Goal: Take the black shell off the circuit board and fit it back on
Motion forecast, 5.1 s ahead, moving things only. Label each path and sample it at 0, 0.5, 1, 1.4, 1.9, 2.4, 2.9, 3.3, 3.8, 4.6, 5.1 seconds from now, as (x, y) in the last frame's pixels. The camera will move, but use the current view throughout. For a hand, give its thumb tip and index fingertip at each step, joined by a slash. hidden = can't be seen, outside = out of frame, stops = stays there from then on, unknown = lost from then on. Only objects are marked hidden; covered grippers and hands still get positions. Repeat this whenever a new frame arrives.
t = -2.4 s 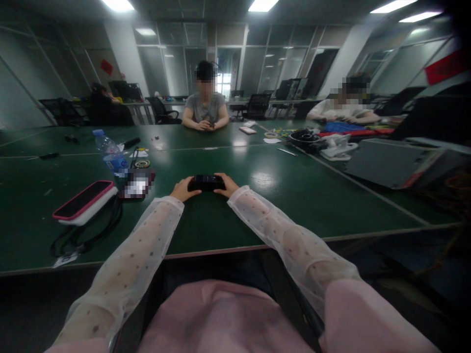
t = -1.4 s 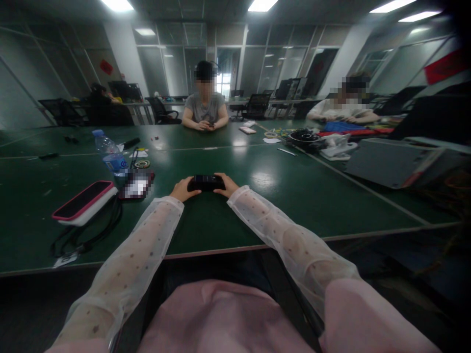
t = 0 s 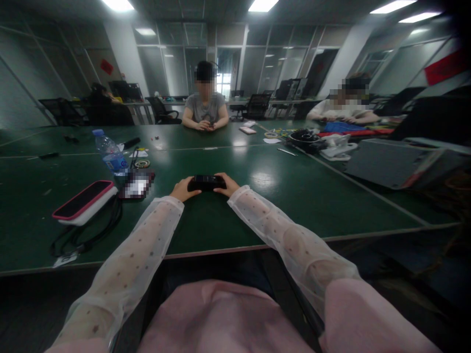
black plastic shell: (209, 182) (211, 180) (223, 167) (226, 170) (225, 173) (225, 173) (225, 173) (226, 172) (216, 173) (210, 182) (209, 182)
right hand: (215, 191)/(214, 176) (215, 189)/(217, 176) (224, 175)/(232, 165) (227, 178)/(234, 169) (226, 179)/(235, 169) (227, 177)/(234, 169) (228, 178)/(234, 170) (227, 178)/(233, 170) (218, 179)/(221, 168) (214, 189)/(215, 177) (215, 193)/(215, 177)

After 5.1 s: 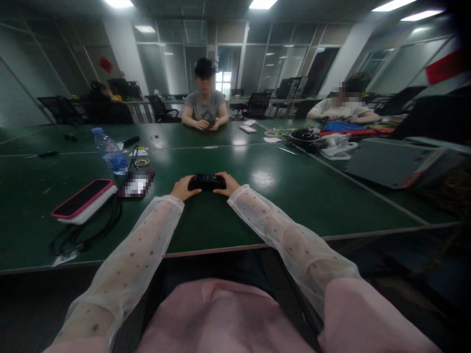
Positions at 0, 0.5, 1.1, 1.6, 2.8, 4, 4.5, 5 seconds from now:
left hand: (200, 190)/(196, 176) (200, 189)/(196, 175) (199, 186)/(196, 173) (198, 183)/(197, 174) (199, 185)/(194, 171) (202, 183)/(204, 184) (199, 183)/(193, 170) (200, 189)/(197, 178)

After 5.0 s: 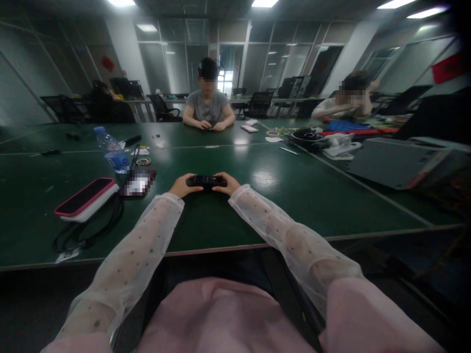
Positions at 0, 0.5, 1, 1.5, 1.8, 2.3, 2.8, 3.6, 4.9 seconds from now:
black plastic shell: (210, 181) (210, 181) (223, 166) (228, 171) stops
right hand: (213, 190)/(214, 177) (213, 189)/(215, 176) (224, 172)/(232, 165) (228, 177)/(235, 169) stops

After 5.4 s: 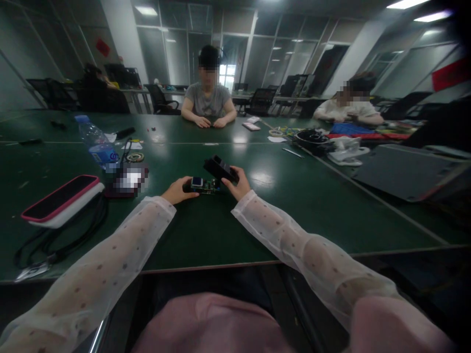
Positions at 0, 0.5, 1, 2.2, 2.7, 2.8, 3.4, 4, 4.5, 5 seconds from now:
black plastic shell: (222, 171) (213, 172) (210, 163) (210, 166) (210, 166) (210, 166) (211, 164) (222, 153) (220, 160) (221, 159)
green circuit board with small screen: (204, 185) (203, 184) (203, 174) hidden hidden hidden hidden (206, 166) stops
left hand: (197, 195)/(196, 181) (198, 191)/(196, 177) (200, 177)/(197, 163) (200, 173)/(199, 160) stops
right hand: (222, 180)/(229, 167) (217, 182)/(219, 167) (215, 170)/(216, 157) (213, 171)/(214, 157) (213, 173)/(214, 159) (213, 173)/(214, 160) (214, 171)/(215, 159) (222, 159)/(230, 152) (221, 165)/(227, 157) (222, 164)/(228, 155)

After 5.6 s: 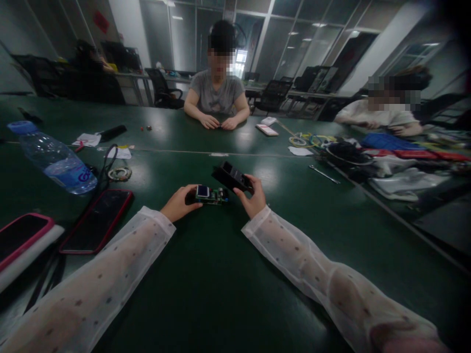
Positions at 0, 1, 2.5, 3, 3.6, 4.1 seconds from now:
black plastic shell: (233, 178) (220, 193) (217, 196) stops
right hand: (235, 190)/(245, 176) (224, 202)/(226, 183) (222, 207)/(224, 186) stops

